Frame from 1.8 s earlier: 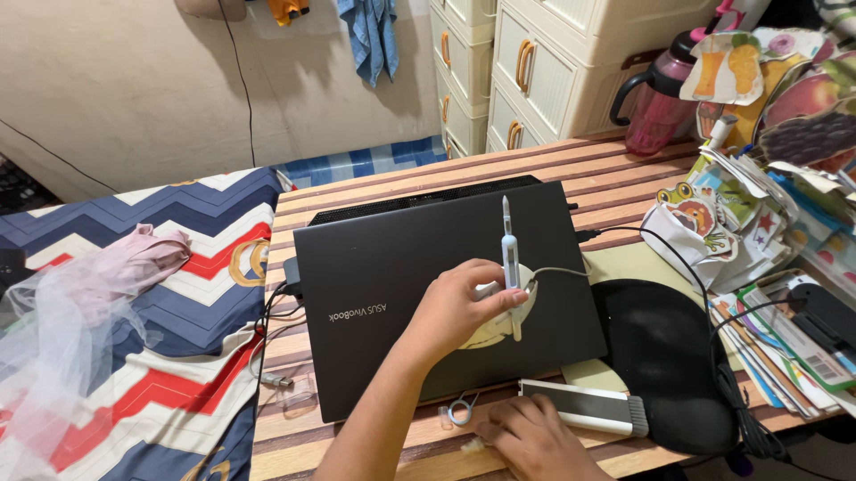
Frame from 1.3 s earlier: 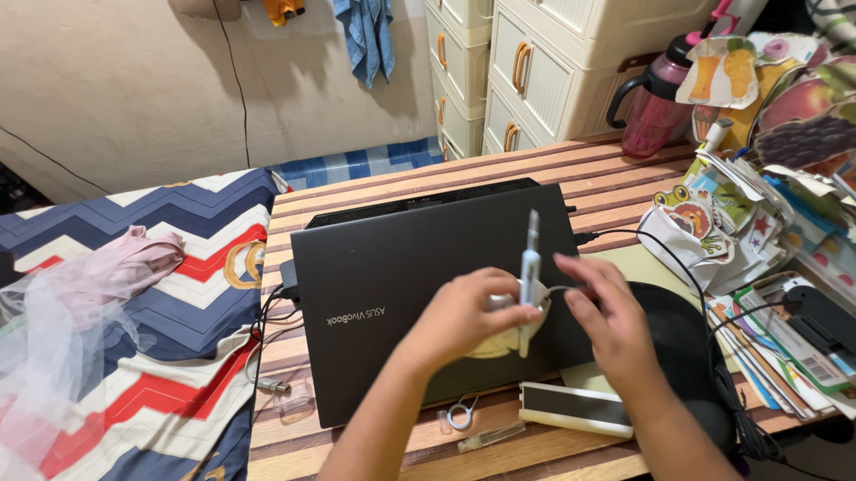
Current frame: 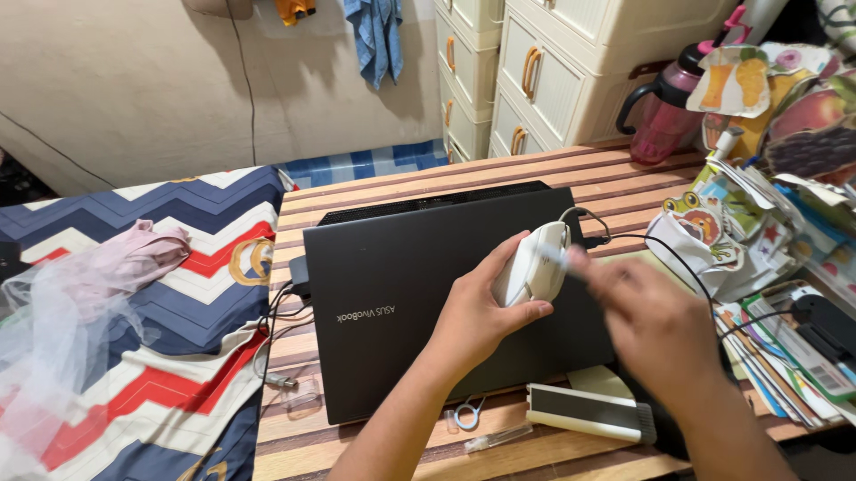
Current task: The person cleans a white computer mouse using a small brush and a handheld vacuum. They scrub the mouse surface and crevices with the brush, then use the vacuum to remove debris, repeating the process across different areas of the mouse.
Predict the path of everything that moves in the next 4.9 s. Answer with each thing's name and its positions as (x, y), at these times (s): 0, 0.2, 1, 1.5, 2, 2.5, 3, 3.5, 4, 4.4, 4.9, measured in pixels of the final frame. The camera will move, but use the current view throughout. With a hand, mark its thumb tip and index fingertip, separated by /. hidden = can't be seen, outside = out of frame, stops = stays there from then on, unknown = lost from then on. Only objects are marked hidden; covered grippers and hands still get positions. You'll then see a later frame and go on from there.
light blue cleaning pen brush: (580, 269) (563, 280) (576, 256) (573, 258) (576, 267) (570, 261) (593, 256) (701, 240) (665, 260) (636, 246) (599, 229)
left hand: (552, 313)/(528, 233) (543, 307)/(518, 232) (547, 299)/(520, 237) (547, 298)/(521, 239) (544, 293)/(517, 236) (541, 294)/(517, 236) (533, 292)/(518, 236) (530, 284)/(524, 237) (529, 280)/(523, 237) (536, 283)/(528, 240) (550, 284)/(526, 243)
right hand: (610, 298)/(573, 252) (596, 307)/(555, 271) (611, 300)/(575, 236) (606, 295)/(575, 244) (606, 302)/(579, 251) (597, 300)/(570, 249) (619, 287)/(597, 245) (738, 261)/(702, 247) (658, 262)/(634, 257) (648, 246)/(618, 201) (603, 232)/(592, 212)

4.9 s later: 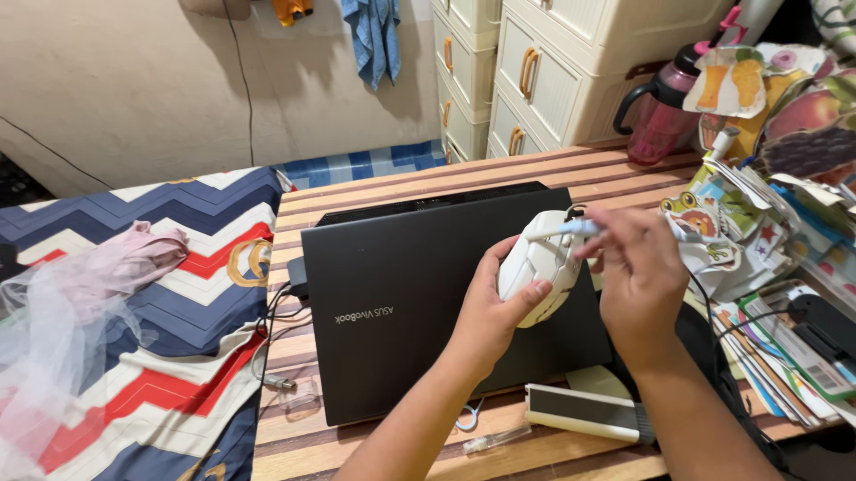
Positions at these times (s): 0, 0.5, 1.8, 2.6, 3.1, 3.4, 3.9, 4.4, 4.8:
white wired computer mouse: (540, 266) (534, 258) (533, 267) (547, 288) (524, 277) (525, 281) (526, 280) (513, 272) (513, 269)
light blue cleaning pen brush: (597, 228) (584, 267) (592, 282) (604, 251) (580, 291) (568, 285) (587, 258) (574, 284) (700, 265)
left hand: (548, 284)/(525, 243) (530, 273)/(516, 234) (541, 306)/(520, 250) (552, 323)/(529, 275) (517, 300)/(499, 265) (520, 307)/(500, 269) (509, 296)/(501, 269) (479, 275)/(492, 264) (477, 273)/(494, 260)
right hand: (601, 231)/(590, 211) (591, 272)/(584, 258) (580, 291)/(571, 278) (612, 261)/(609, 247) (570, 297)/(566, 285) (570, 295)/(558, 281) (593, 266)/(587, 252) (578, 286)/(574, 290) (769, 247)/(718, 283)

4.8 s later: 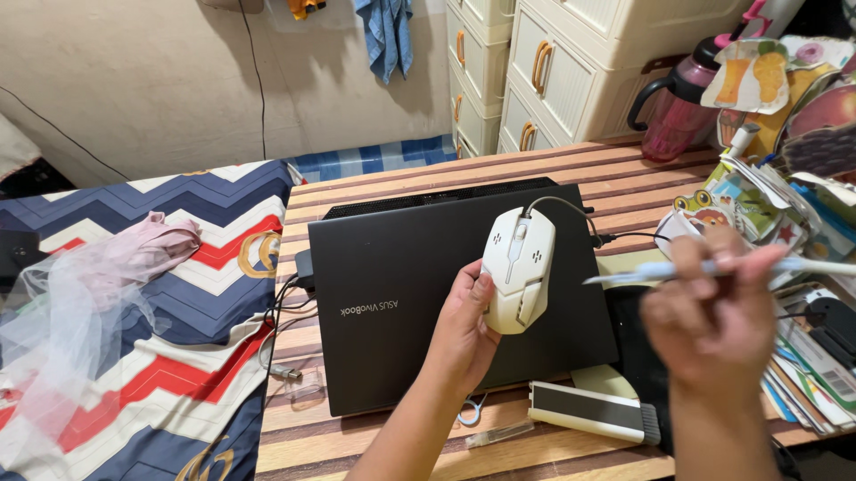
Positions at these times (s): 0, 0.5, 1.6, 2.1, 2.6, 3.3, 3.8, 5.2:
white wired computer mouse: (518, 269) (519, 265) (519, 261) (514, 260) (522, 262) (525, 265) (519, 263) (533, 258)
light blue cleaning pen brush: (709, 267) (653, 259) (643, 276) (651, 307) (656, 308) (666, 336) (610, 365) (678, 309)
left hand: (481, 272)/(500, 259) (490, 271)/(499, 255) (494, 273)/(495, 252) (500, 277)/(488, 253) (507, 278)/(497, 254) (488, 268)/(503, 255) (497, 275)/(492, 253) (505, 263)/(507, 244)
right hand: (781, 251)/(727, 286) (633, 248)/(613, 253) (620, 273)/(623, 264) (602, 294)/(626, 276) (604, 290)/(628, 278) (613, 323)/(646, 301) (558, 339)/(599, 326) (618, 307)/(643, 284)

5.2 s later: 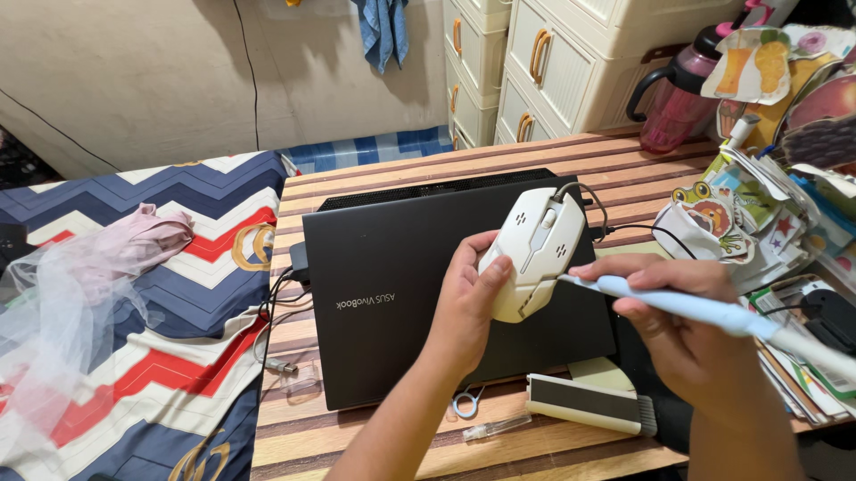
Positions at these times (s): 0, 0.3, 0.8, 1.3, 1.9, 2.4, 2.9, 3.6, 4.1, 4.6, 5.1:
white wired computer mouse: (532, 253) (534, 241) (531, 240) (526, 244) (527, 237) (520, 230) (520, 227) (515, 225) (529, 232) (527, 233) (518, 225)
light blue cleaning pen brush: (682, 305) (673, 282) (669, 295) (659, 279) (646, 273) (660, 256) (476, 416) (480, 421) stops
white and gray rectangular cleaner with bristles: (590, 405) (590, 405) (590, 405) (590, 405) (590, 405) (590, 405) (590, 405) (614, 369) (689, 231) (725, 236) (664, 240)
left hand: (504, 258)/(506, 239) (510, 235)/(497, 207) (518, 285)/(518, 211) (516, 284)/(516, 213) (516, 282)/(516, 207) (512, 274)/(504, 198) (509, 262)/(503, 199) (507, 260)/(500, 197) (520, 270)/(515, 205) (518, 269)/(511, 207) (518, 258)/(495, 202)
right hand: (620, 302)/(646, 279) (595, 283)/(616, 259) (603, 290)/(623, 265) (594, 279)/(605, 261) (609, 290)/(626, 268) (629, 271)/(627, 269) (514, 427)/(489, 402) (619, 410)/(612, 358) (669, 251)/(653, 216) (731, 250)/(691, 214) (656, 249)/(643, 224)

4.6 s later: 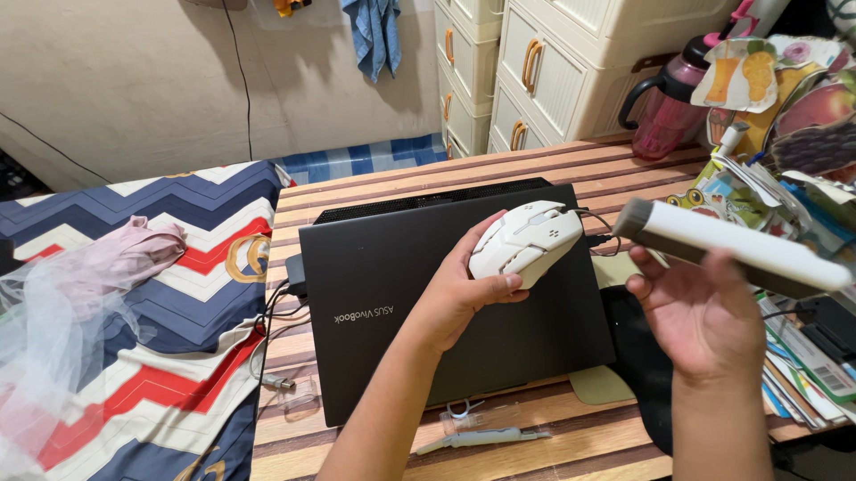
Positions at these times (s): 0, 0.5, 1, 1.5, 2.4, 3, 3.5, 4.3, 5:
white and gray rectangular cleaner with bristles: (729, 250) (666, 253) (658, 254) (693, 231) (640, 263) (658, 250) (647, 247) (652, 247) (639, 286)
left hand: (518, 281)/(509, 217) (517, 269)/(493, 212) (512, 271)/(499, 215) (512, 270)/(498, 214) (525, 287)/(503, 214) (539, 303)/(498, 225) (532, 303)/(491, 228) (533, 305)/(491, 231) (520, 309)/(485, 233)
right hand: (732, 260)/(690, 223) (656, 258)/(642, 232) (698, 246)/(629, 240) (697, 252)/(667, 221) (586, 273)/(601, 249) (609, 253)/(629, 230) (598, 254)/(621, 228) (585, 260)/(613, 232) (579, 273)/(627, 248)

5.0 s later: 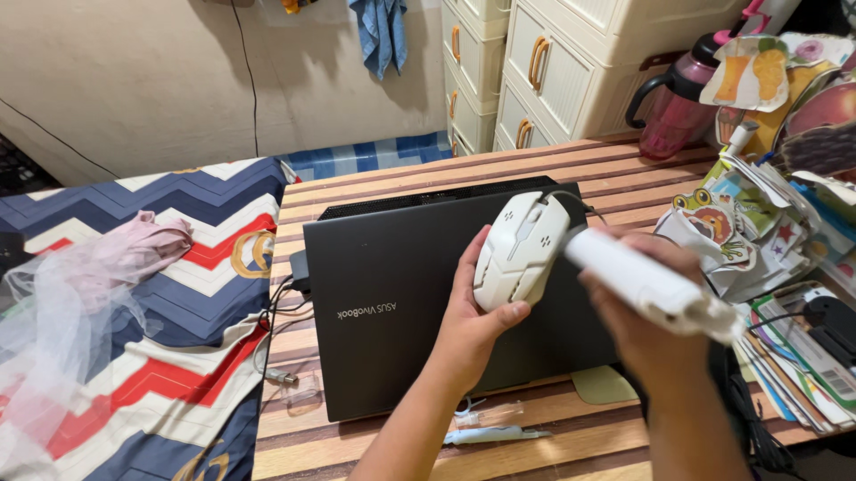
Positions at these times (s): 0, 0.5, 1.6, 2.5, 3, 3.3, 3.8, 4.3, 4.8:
white and gray rectangular cleaner with bristles: (647, 285) (639, 329) (629, 276) (621, 326) (613, 305) (627, 311) (637, 244) (678, 253) (623, 306)
left hand: (526, 307)/(491, 231) (520, 307)/(504, 238) (533, 320)/(499, 239) (489, 276)/(505, 243) (498, 283)/(492, 237) (501, 278)/(490, 231) (515, 280)/(500, 235) (508, 265)/(493, 223) (511, 261)/(496, 218)
right hand: (586, 272)/(635, 247) (576, 307)/(626, 278) (568, 290)/(586, 255) (548, 320)/(561, 284) (553, 308)/(569, 276) (573, 335)/(580, 294) (568, 287)/(596, 251) (588, 281)/(601, 251) (566, 312)/(603, 275)

